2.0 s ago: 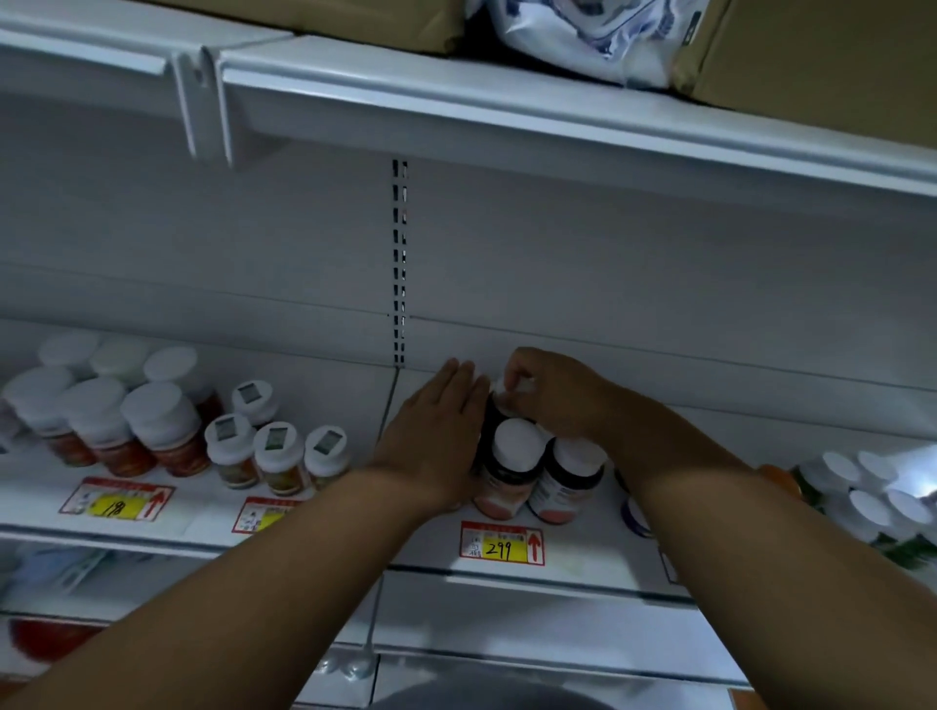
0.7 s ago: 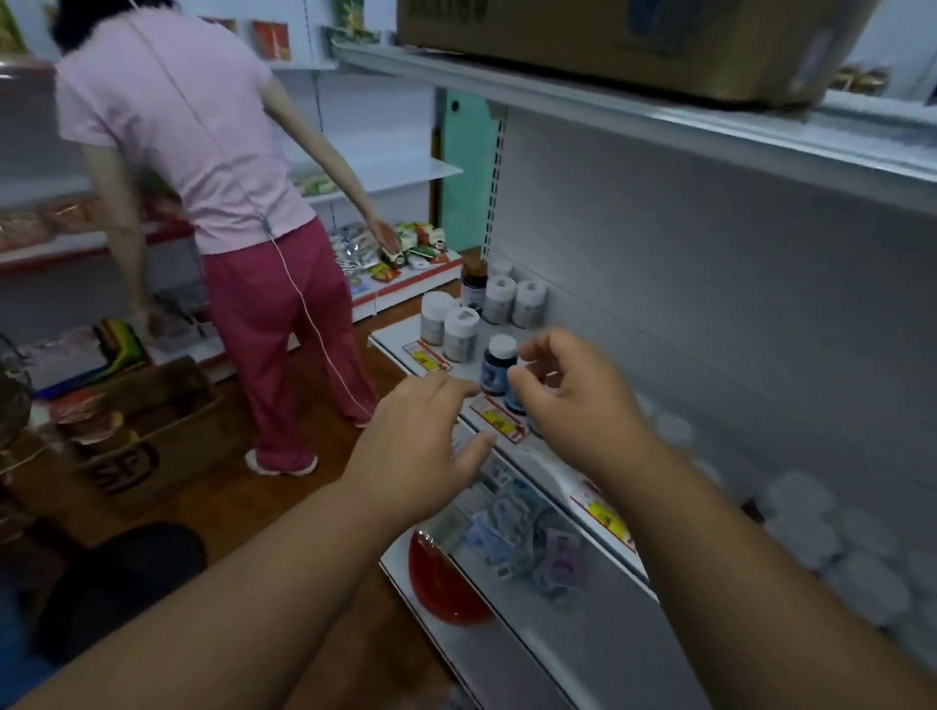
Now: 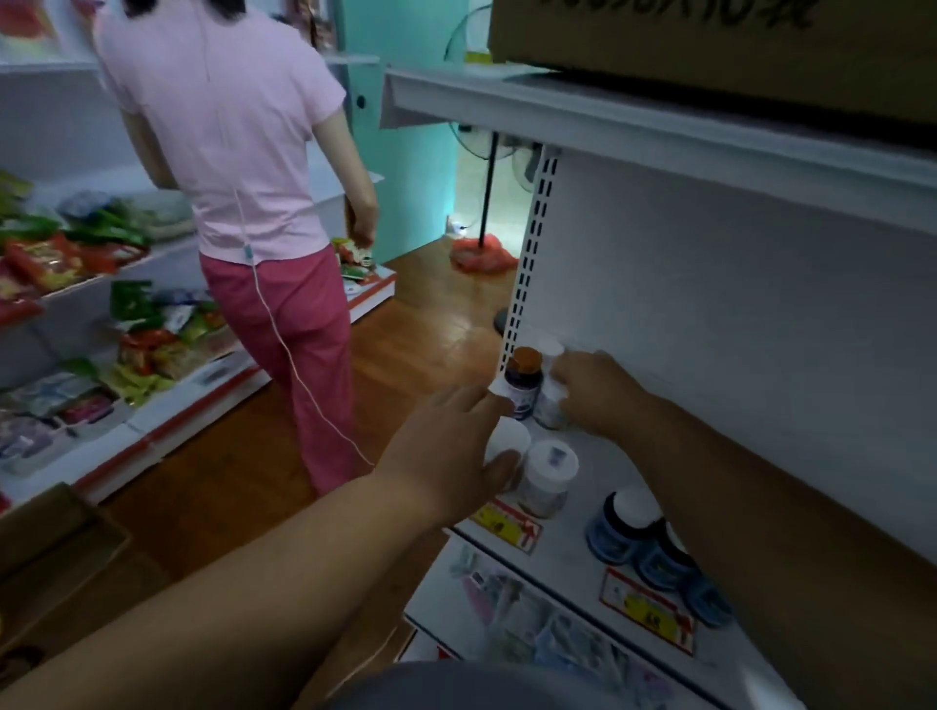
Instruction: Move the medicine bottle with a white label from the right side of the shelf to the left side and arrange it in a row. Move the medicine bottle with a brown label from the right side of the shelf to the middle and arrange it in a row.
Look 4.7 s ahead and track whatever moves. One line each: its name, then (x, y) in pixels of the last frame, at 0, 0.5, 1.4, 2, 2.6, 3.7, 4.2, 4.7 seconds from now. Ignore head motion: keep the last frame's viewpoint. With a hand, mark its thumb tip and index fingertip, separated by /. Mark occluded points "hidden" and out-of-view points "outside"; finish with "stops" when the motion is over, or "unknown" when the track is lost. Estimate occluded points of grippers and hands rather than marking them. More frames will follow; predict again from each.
dark purple bottle with orange cap: (523, 382) (523, 382) (523, 382) (523, 382) (523, 382) (523, 382) (511, 376) (571, 349)
wide white jar: (553, 400) (552, 374) (526, 372) (514, 401) (521, 401) (521, 401) (521, 401) hidden
wide white jar: (599, 387) (599, 387) (599, 387) (599, 387) (589, 399) (558, 414) (546, 418) hidden
left hand: (518, 447)/(514, 398) (503, 417)/(513, 383) (490, 431)/(501, 396) (488, 453)/(503, 435) (523, 417)/(531, 397) (545, 463)/(547, 388) (488, 388)/(490, 348) (558, 362)/(545, 307)
right hand: (561, 398)/(561, 390) (556, 354)/(597, 379) (533, 377)/(544, 345) (519, 400)/(516, 389) (580, 401)/(595, 368) (574, 384)/(566, 359) (508, 362)/(516, 345) (602, 300)/(587, 294)

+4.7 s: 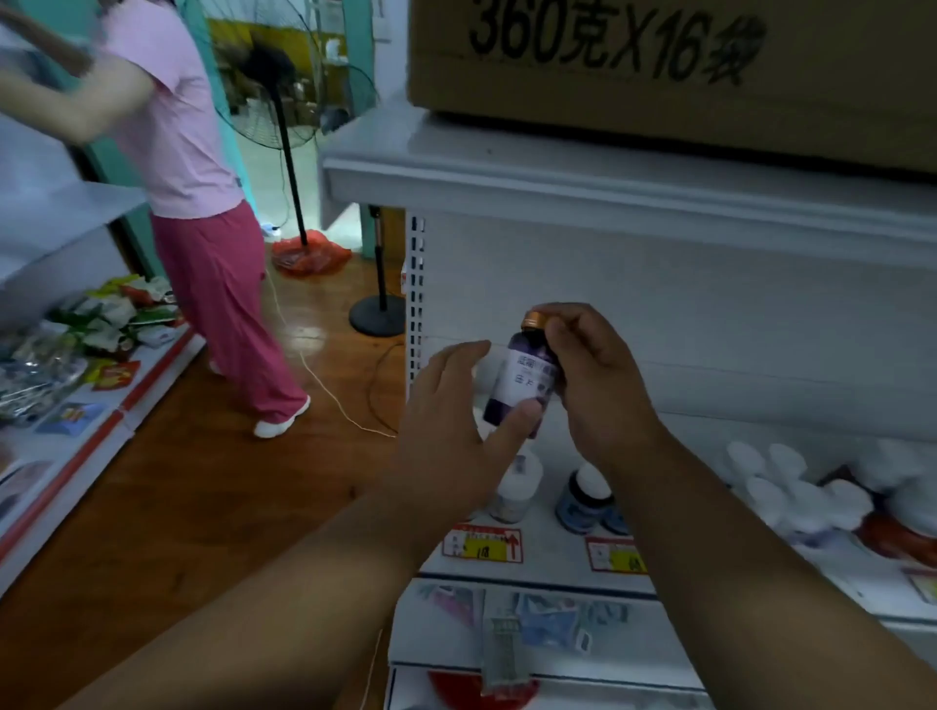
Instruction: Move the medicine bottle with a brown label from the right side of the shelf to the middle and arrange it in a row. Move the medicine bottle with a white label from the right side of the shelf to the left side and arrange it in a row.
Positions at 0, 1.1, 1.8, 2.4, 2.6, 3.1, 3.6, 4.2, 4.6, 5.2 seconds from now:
dark purple bottle with orange cap: (526, 373) outside outside outside outside outside outside hidden hidden hidden
left hand: (534, 399)/(487, 340) outside outside outside outside outside outside outside (835, 590)/(775, 564) (499, 408)/(474, 384)
right hand: (546, 322)/(529, 319) outside outside outside outside outside outside outside (813, 498)/(798, 482) (464, 369)/(445, 345)

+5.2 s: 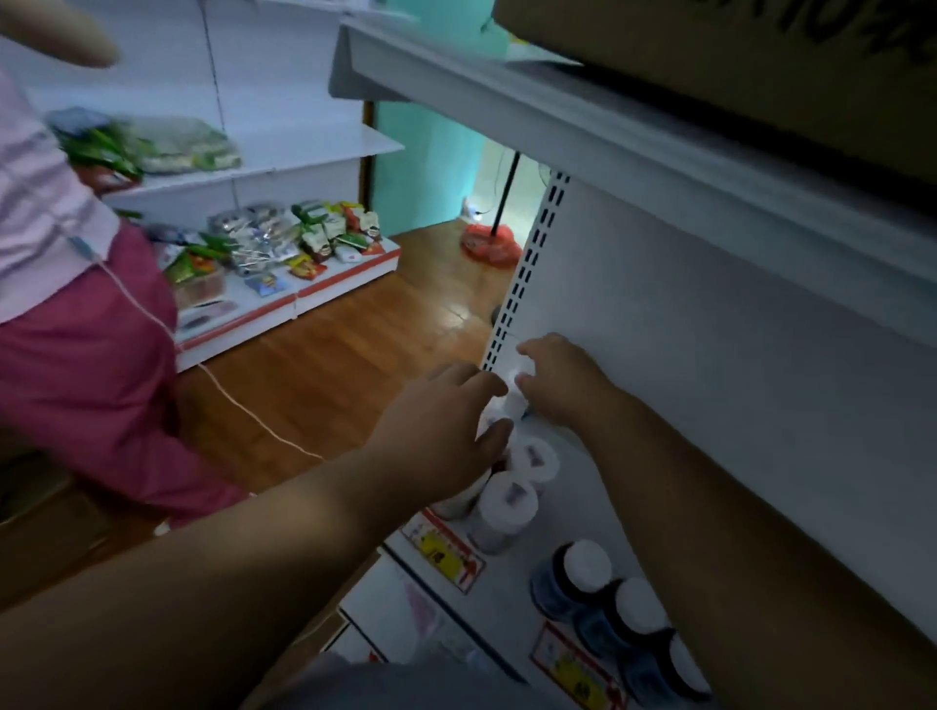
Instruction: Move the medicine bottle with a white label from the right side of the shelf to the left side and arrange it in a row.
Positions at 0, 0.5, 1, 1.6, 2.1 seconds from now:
small white bottle with blue label: (518, 384) (520, 405) (755, 518) outside hidden
left hand: (512, 417)/(505, 384) (499, 401)/(502, 368) (700, 547)/(698, 481) outside/(921, 684) outside/(885, 698)
right hand: (519, 375)/(518, 346) (539, 380)/(551, 381) (807, 502)/(815, 498) outside outside

